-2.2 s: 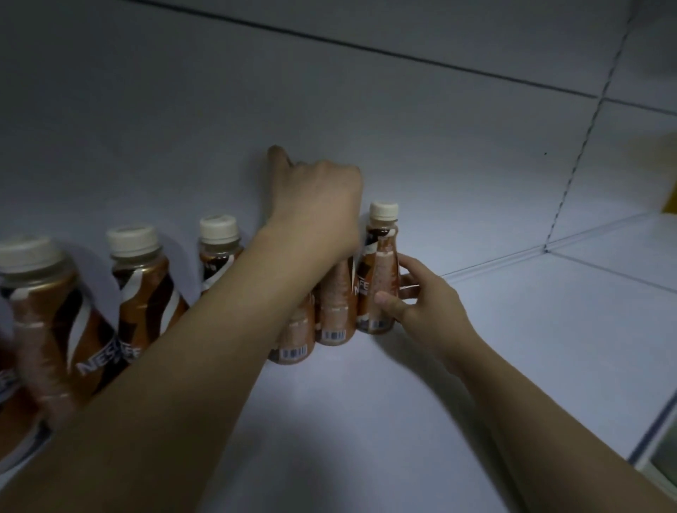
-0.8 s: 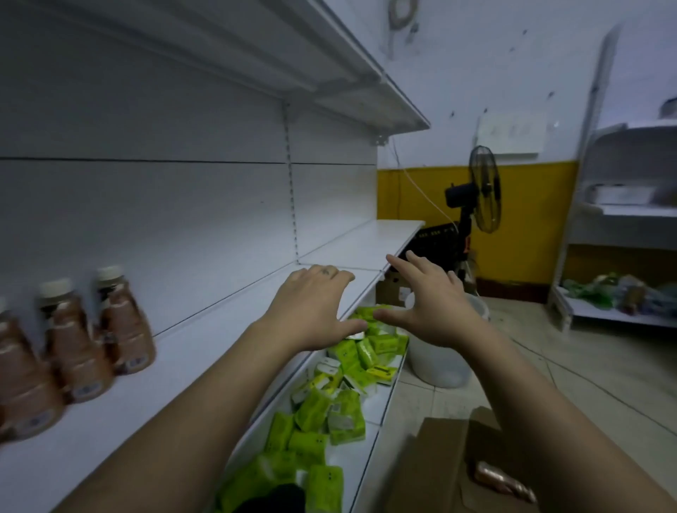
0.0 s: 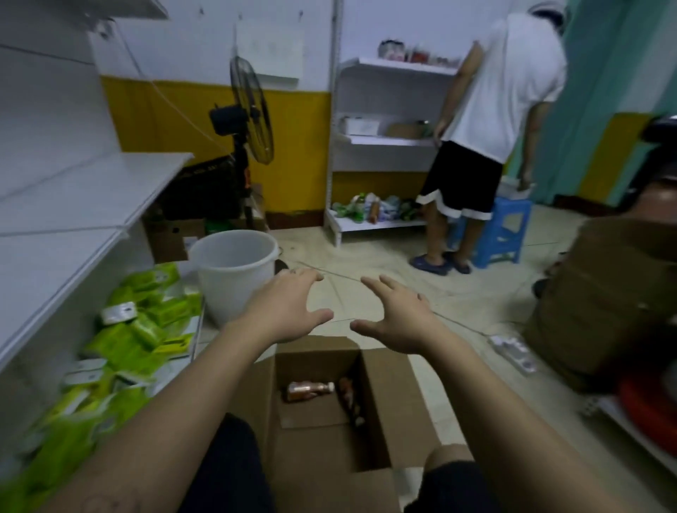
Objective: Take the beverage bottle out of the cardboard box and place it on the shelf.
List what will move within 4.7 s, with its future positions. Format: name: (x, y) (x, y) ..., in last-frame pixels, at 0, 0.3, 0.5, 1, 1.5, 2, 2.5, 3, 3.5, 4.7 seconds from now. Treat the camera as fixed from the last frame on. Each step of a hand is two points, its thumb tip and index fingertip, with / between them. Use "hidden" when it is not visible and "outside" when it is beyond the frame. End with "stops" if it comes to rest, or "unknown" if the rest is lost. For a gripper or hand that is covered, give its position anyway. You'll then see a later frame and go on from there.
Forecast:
brown Nescafe bottle with white cap: (308, 390) (308, 390) (308, 390) (308, 390) (308, 390) (314, 388) (308, 423) (315, 442) (297, 445) (257, 259)
brown Nescafe bottle with white cap: (350, 401) (350, 401) (350, 401) (350, 401) (350, 401) (350, 401) (350, 411) (338, 436) (327, 432) (298, 256)
left hand: (338, 310)/(325, 270) (354, 326)/(345, 285) (354, 342)/(347, 302) (321, 365)/(308, 344) (318, 396)/(309, 373) (305, 399)/(296, 382) (325, 441)/(304, 430) (327, 458)/(310, 442) (309, 461)/(290, 443) (273, 292)/(247, 251)
right hand: (347, 320)/(362, 271) (361, 341)/(379, 289) (359, 363)/(374, 315) (348, 384)/(362, 357) (341, 417)/(352, 405) (347, 429)/(347, 408) (350, 439)/(339, 423) (334, 415)/(344, 413) (316, 436)/(326, 423) (276, 276)/(299, 243)

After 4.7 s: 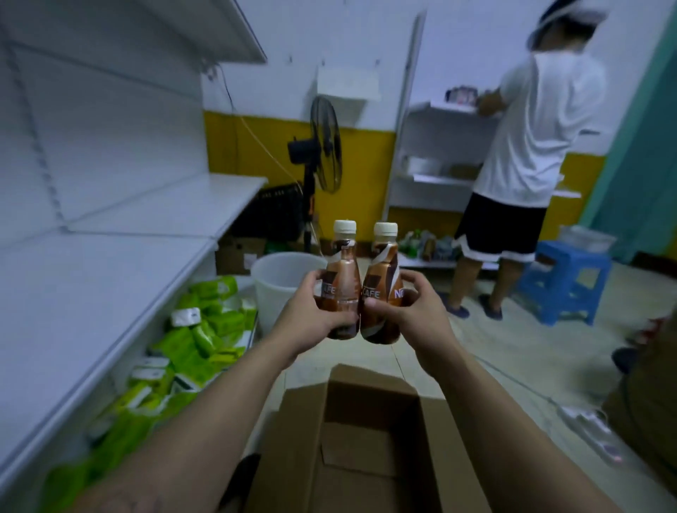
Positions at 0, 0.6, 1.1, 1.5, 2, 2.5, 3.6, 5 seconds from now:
brown Nescafe bottle with white cap: (341, 281) (105, 179) outside outside outside outside outside outside
brown Nescafe bottle with white cap: (382, 283) (207, 183) outside outside outside outside outside outside
left hand: (357, 317)/(333, 272) (149, 245)/(105, 167) outside outside outside outside unknown
right hand: (366, 302)/(389, 270) (162, 217)/(208, 162) outside outside outside outside outside unknown

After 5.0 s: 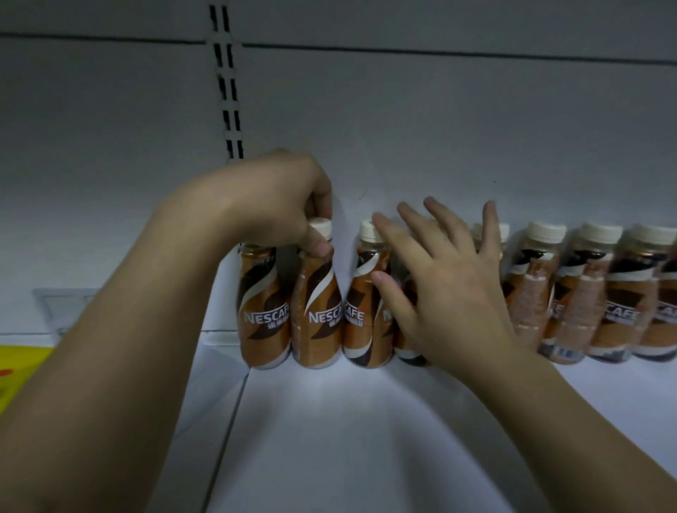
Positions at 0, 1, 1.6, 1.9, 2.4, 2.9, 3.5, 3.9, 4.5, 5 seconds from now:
brown Nescafe bottle with white cap: (316, 298) (324, 314) stops
brown Nescafe bottle with white cap: (368, 298) (369, 301) (369, 299) (370, 300) (370, 301) (376, 322) stops
brown Nescafe bottle with white cap: (410, 323) (410, 323) (410, 323) (410, 323) (410, 323) (410, 323) (422, 302) (420, 301) (422, 315) (422, 315)
brown Nescafe bottle with white cap: (491, 241) (491, 241) (491, 241) (491, 241) (491, 241) (491, 241) (479, 303) (477, 301) (482, 298) (476, 299)
left hand: (329, 250)/(330, 221) (386, 242)/(411, 215) (405, 241)/(380, 224) (410, 239)/(370, 223) (404, 258)/(375, 221) (443, 224)/(409, 191) (465, 248)/(449, 223) (463, 253)/(440, 222) (490, 247)/(490, 182) (501, 240)/(518, 216)
right hand: (375, 269)/(380, 220) (423, 246)/(445, 198) (426, 243)/(440, 216) (425, 244)/(438, 214) (426, 244)/(439, 209) (469, 234)/(469, 188) (476, 230)/(488, 210) (476, 230)/(490, 209) (493, 232)/(492, 203) (542, 220)/(556, 202)

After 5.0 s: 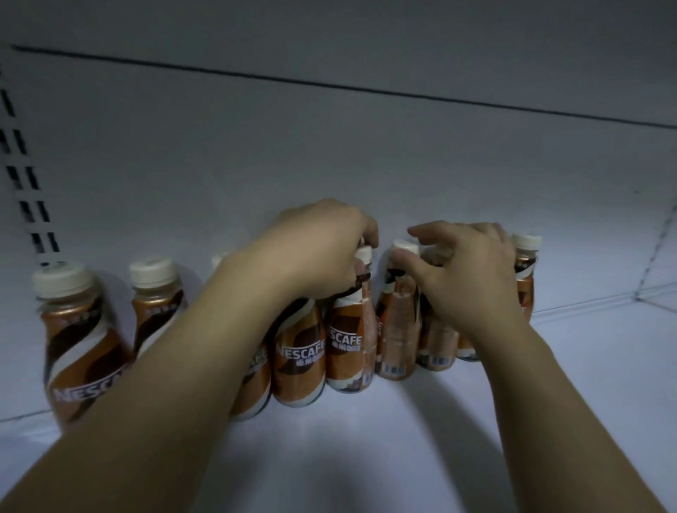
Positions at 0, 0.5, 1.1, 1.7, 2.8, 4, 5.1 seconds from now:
brown Nescafe bottle with white cap: (350, 323) (353, 327) (355, 327) (360, 324) (367, 283) stops
brown Nescafe bottle with white cap: (398, 315) (397, 319) (400, 319) (408, 320) (420, 338) stops
brown Nescafe bottle with white cap: (437, 336) (437, 336) (437, 336) (437, 336) (450, 311) (445, 314) (448, 326)
brown Nescafe bottle with white cap: (469, 344) (469, 344) (469, 344) (469, 344) (484, 302) (481, 302) (488, 305)
left hand: (364, 262)/(380, 237) (383, 268)/(364, 247) (384, 268)/(361, 244) (380, 285)/(365, 246) (468, 258)/(475, 226) (483, 263)/(464, 235) (504, 259)/(490, 226)
right hand: (397, 240)/(410, 222) (387, 241)/(401, 230) (405, 249)/(394, 234) (402, 246)/(401, 224) (492, 241)/(494, 223) (471, 276)/(491, 252) (474, 278)/(494, 253)

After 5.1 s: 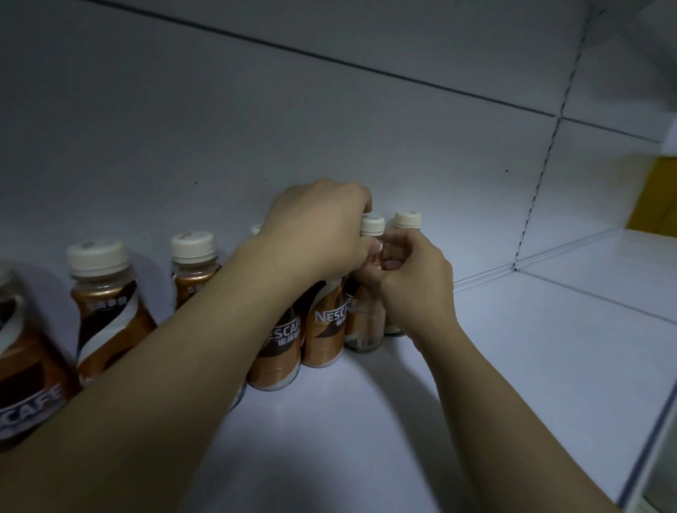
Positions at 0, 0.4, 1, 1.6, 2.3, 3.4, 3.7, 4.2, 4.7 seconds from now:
brown Nescafe bottle with white cap: (366, 291) (370, 294) (367, 289) (367, 310) stops
brown Nescafe bottle with white cap: (403, 238) (403, 238) (403, 238) (403, 238) (406, 278) (387, 289) stops
left hand: (381, 239)/(369, 204) (385, 247)/(379, 215) (360, 252)/(354, 215) (396, 243)/(400, 205) (391, 251)/(379, 206) (361, 231)/(362, 171) (206, 260)/(197, 169) outside outside
right hand: (357, 262)/(377, 234) (370, 268)/(371, 224) (347, 259)/(376, 238) (411, 232)/(429, 207) (399, 251)/(412, 230) (383, 222)/(419, 168) (266, 278)/(302, 193) outside outside

